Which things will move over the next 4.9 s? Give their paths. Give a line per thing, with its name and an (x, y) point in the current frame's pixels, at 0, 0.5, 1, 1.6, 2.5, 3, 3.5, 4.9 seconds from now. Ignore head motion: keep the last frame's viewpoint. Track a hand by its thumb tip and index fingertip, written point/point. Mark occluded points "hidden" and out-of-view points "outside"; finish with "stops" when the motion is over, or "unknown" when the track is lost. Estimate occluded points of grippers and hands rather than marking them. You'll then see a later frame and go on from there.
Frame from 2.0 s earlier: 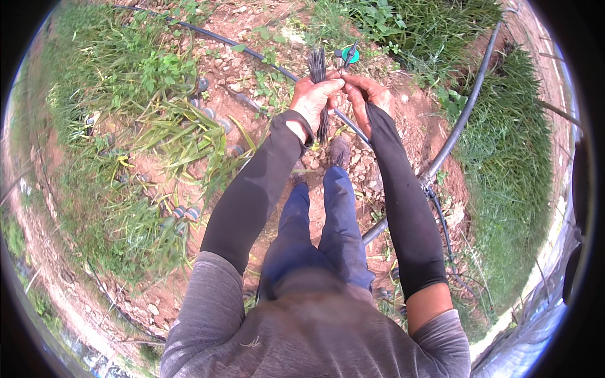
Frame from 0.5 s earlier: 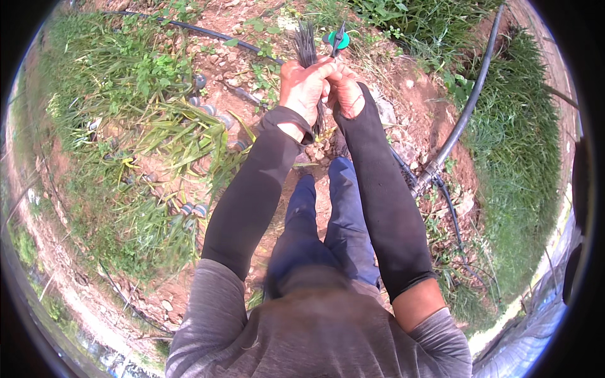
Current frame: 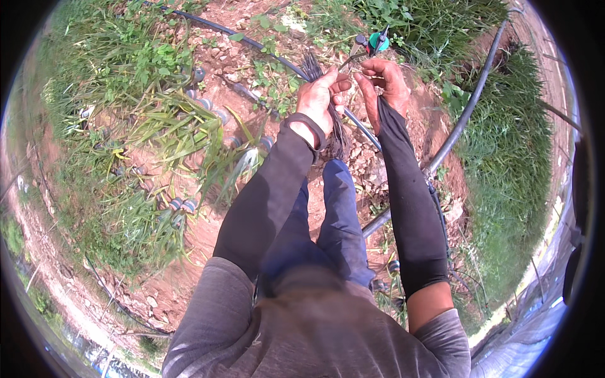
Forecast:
bundle of black wire ties: (323, 99) (336, 91) (318, 50) (329, 61) (336, 58) (321, 53) (313, 43) (312, 51)
green and black sprinkler head on a stake: (378, 43) (395, 45) (391, 48) (401, 51) (388, 51) (338, 51) (307, 63) (303, 82)
left hand: (335, 69)/(345, 77) (342, 68)/(348, 69) (340, 53)/(337, 54) (351, 46)/(354, 51) (353, 59)/(344, 51) (347, 56)/(336, 46) (341, 62)/(331, 52) (343, 64)/(334, 53)
right hand: (359, 75)/(365, 64) (358, 72)/(357, 63) (362, 64)/(366, 60) (362, 52)/(360, 38) (362, 44)/(358, 41) (358, 52)/(351, 43) (360, 54)/(354, 45) (363, 60)/(358, 50)

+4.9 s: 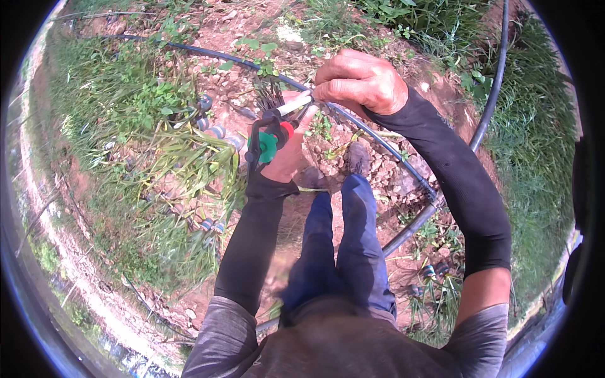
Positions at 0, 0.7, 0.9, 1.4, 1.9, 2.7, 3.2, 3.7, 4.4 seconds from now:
bundle of black wire ties: (271, 100) (285, 113) (280, 113) (279, 110) (277, 117) (279, 123) (302, 120) (279, 126) (269, 295)
green and black sprinkler head on a stake: (264, 146) (286, 172) (274, 165) (269, 162) (264, 172) (269, 184) (310, 186) (302, 140) (302, 140)
left hand: (312, 107)/(300, 95) (312, 124)/(302, 104) (308, 116)/(303, 107) (307, 119)/(298, 97) (305, 120)/(299, 103) (304, 123)/(298, 105) (322, 125)/(314, 108) (305, 132)/(299, 118) (273, 297)/(278, 296)
right hand: (333, 98)/(323, 89) (320, 106)/(329, 106) (318, 96)/(325, 103) (325, 102)/(314, 93) (337, 104)/(317, 97) (333, 110)/(322, 102) (328, 112)/(341, 121) (373, 79)/(367, 93) (313, 293)/(318, 287)

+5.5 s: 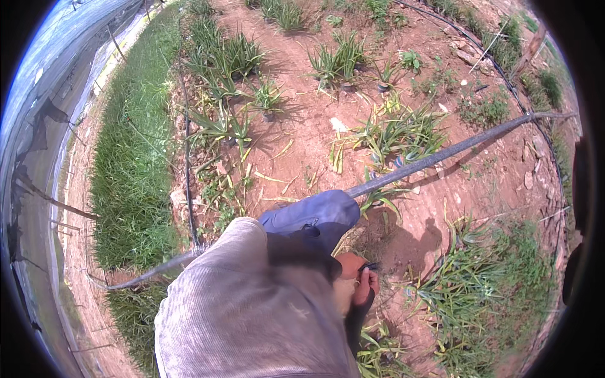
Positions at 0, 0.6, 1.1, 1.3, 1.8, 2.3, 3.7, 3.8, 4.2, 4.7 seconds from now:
bundle of black wire ties: (370, 267) hidden hidden hidden (301, 51) (301, 28) outside outside outside outside
left hand: (360, 274)/(360, 268) (355, 197)/(360, 195) (304, 104)/(299, 109) (301, 88)/(300, 89) (303, 51)/(302, 53) (304, 27)/(304, 30) outside outside outside outside
right hand: (367, 269)/(363, 273) (360, 196)/(356, 200) (300, 86)/(301, 87) (300, 76)/(298, 77) (302, 43)/(302, 44) (305, 24)/(305, 25) outside outside outside outside

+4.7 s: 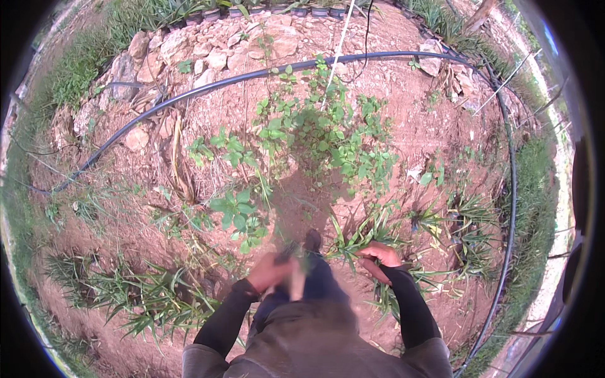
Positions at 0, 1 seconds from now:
bundle of black wire ties: (285, 255) outside
single black wire tie: (348, 253) outside
left hand: (297, 265)/(297, 265) outside
right hand: (363, 260)/(359, 254) outside

